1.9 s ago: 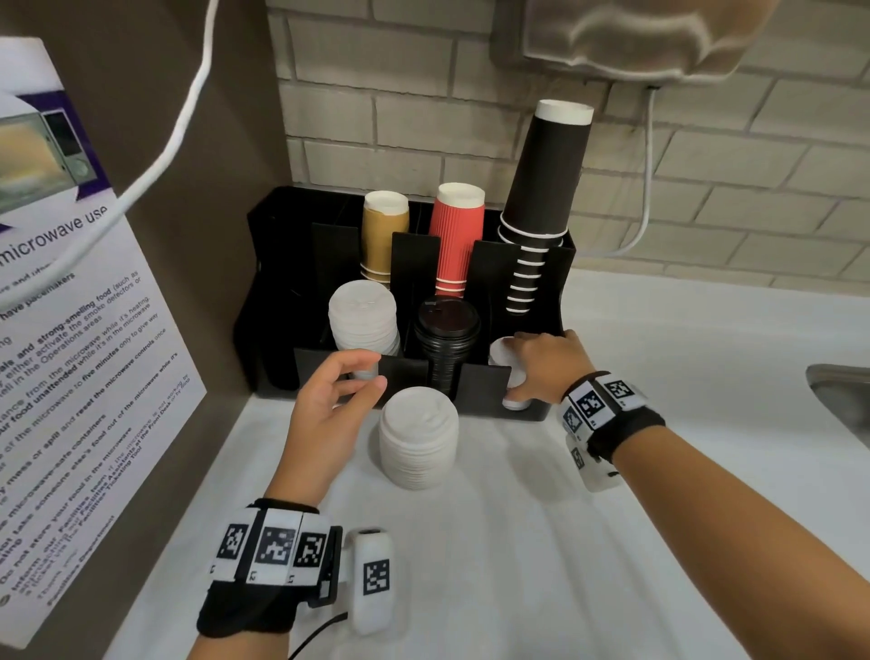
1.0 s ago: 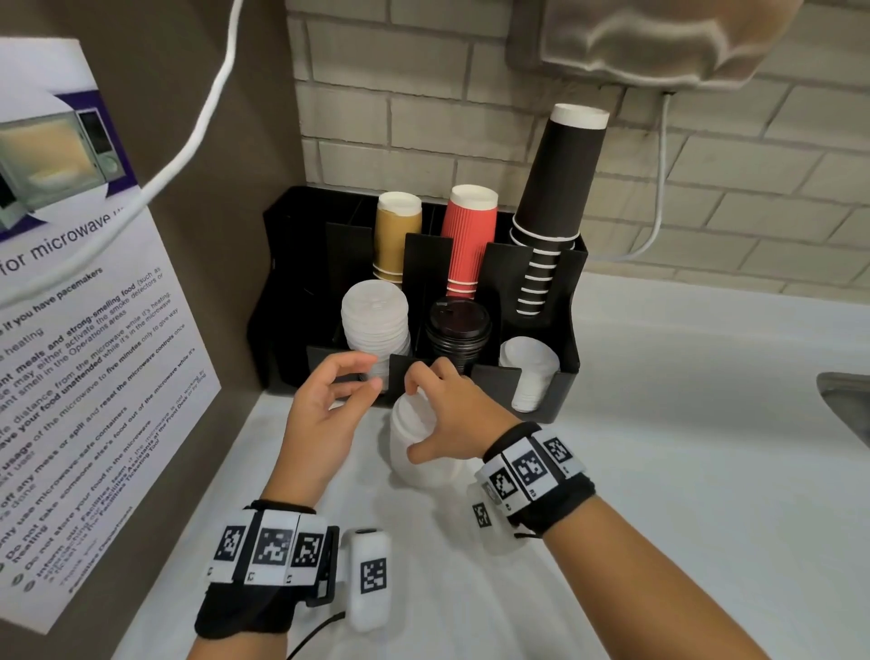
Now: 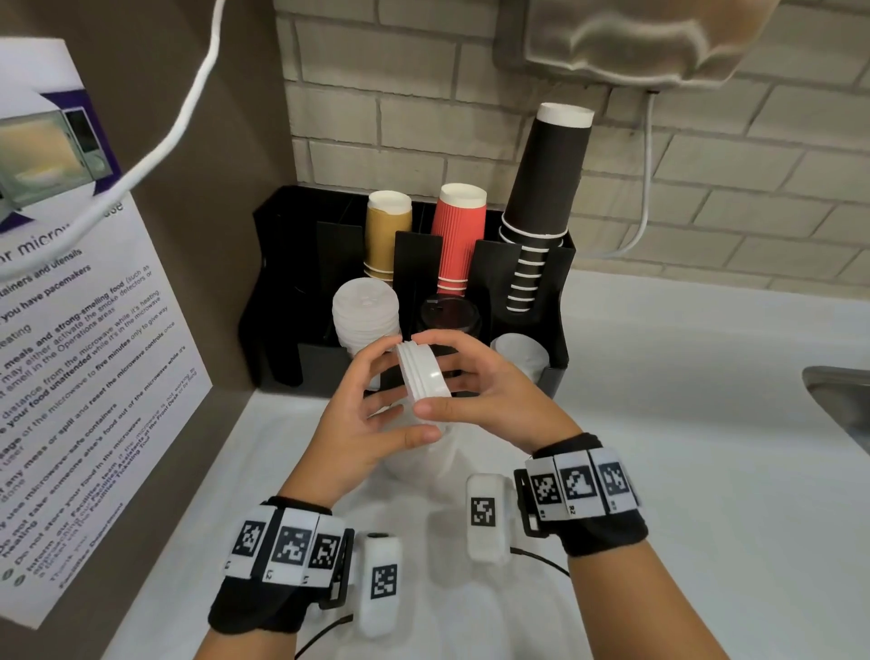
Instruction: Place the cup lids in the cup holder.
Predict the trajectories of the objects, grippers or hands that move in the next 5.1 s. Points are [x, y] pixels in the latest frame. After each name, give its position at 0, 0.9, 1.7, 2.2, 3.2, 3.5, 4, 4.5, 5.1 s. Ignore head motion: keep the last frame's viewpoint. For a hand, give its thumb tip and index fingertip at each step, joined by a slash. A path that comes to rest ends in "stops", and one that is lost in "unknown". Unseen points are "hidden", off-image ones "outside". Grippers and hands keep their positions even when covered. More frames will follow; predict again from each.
small stack of white cup lids: [423, 377] [509, 346] [525, 347] [525, 347] [525, 347] [525, 347] hidden hidden hidden
small stack of white cup lids: hidden [416, 419] [416, 419] [403, 424] [436, 384] [458, 357] [517, 327] [509, 341] [521, 338]
left hand: [440, 434]/[404, 336] [376, 384]/[373, 355] [364, 384]/[360, 358] [365, 386]/[360, 361] [446, 443]/[421, 345] [429, 418]/[404, 339] [387, 392]/[383, 361] [376, 391]/[373, 364] [374, 388]/[372, 361]
right hand: [414, 407]/[414, 339] [514, 378]/[500, 322] [400, 439]/[404, 392] [394, 462]/[402, 403] [425, 416]/[427, 350] [439, 382]/[456, 319] [513, 357]/[508, 299] [517, 378]/[511, 323] [406, 468]/[387, 408]

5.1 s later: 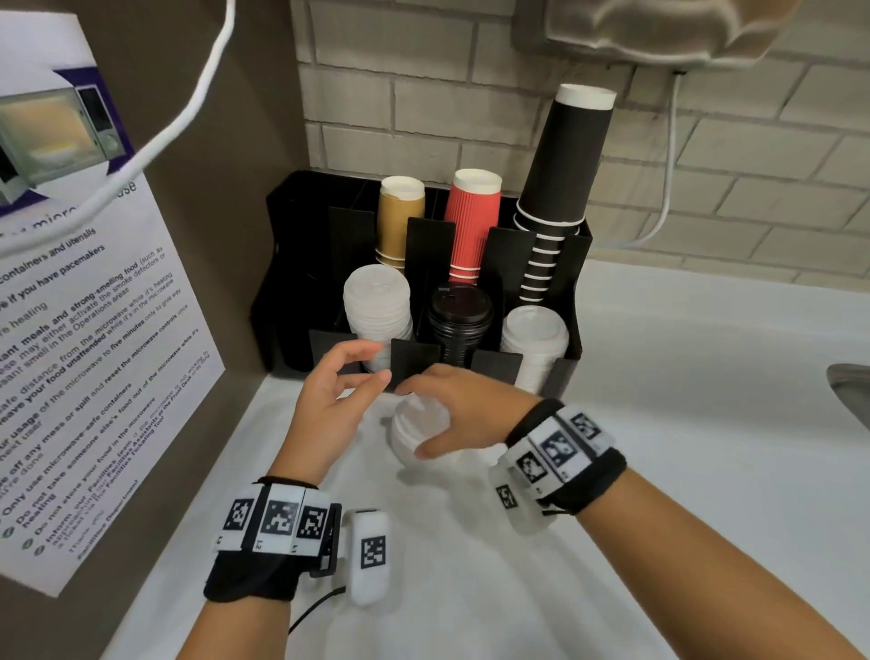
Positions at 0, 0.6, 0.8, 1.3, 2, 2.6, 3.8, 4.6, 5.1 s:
small stack of white cup lids: [420, 420] [416, 412] [431, 367] [448, 366] [548, 299] [526, 325] [534, 317] stops
small stack of white cup lids: hidden hidden hidden hidden [429, 423] [429, 423] [412, 424] [440, 359] [493, 324]
left hand: [384, 374]/[382, 347] [377, 369]/[374, 341] [428, 395]/[396, 330] [463, 437]/[436, 324] [398, 375]/[391, 341] [398, 376]/[395, 349] [384, 369]/[383, 343] [460, 421]/[427, 319] [452, 392]/[417, 319]
right hand: [415, 455]/[396, 395] [418, 453]/[400, 382] [415, 412]/[414, 333] [434, 410]/[444, 335] [535, 335]/[532, 275] [531, 359]/[514, 295] [412, 474]/[403, 398] [429, 395]/[435, 325] [474, 344]/[489, 285]

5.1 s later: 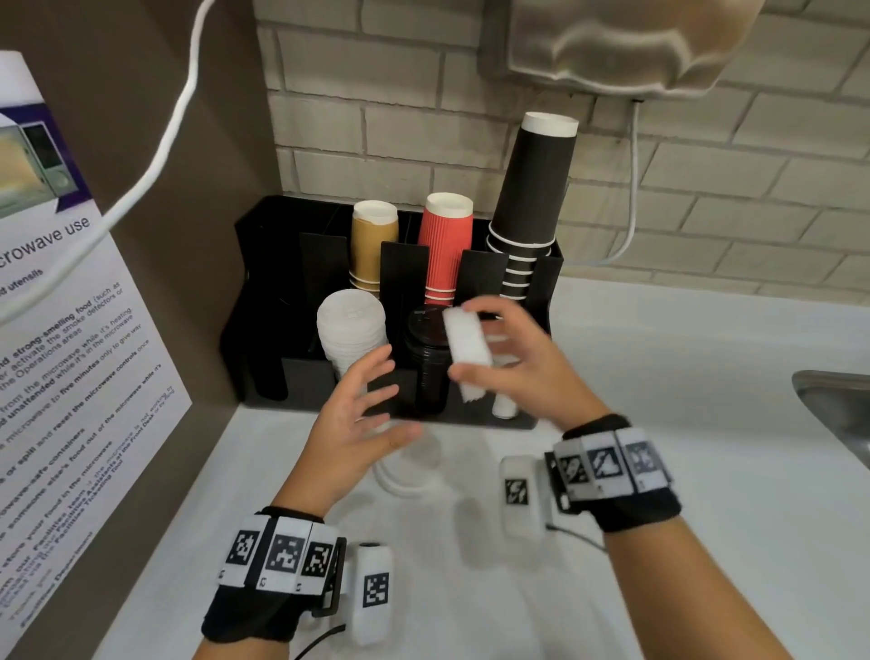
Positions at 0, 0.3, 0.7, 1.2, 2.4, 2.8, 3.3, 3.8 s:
small stack of white cup lids: [466, 351] [531, 315] [501, 332] [499, 338] [516, 339] [516, 339] [516, 339] hidden
small stack of white cup lids: [409, 467] [409, 467] [409, 467] [409, 467] [422, 394] [432, 398] [532, 301] [501, 329]
left hand: [427, 423]/[391, 347] [387, 415]/[370, 371] [390, 418]/[378, 374] [375, 409]/[372, 380] [442, 457]/[415, 357] [452, 462]/[424, 358] [382, 421]/[378, 383] [387, 420]/[384, 388]
right hand: [449, 371]/[462, 310] [520, 342]/[517, 287] [484, 350]/[488, 310] [480, 357]/[489, 304] [411, 432]/[401, 362] [426, 435]/[414, 363] [520, 324]/[514, 275] [487, 338]/[488, 301]

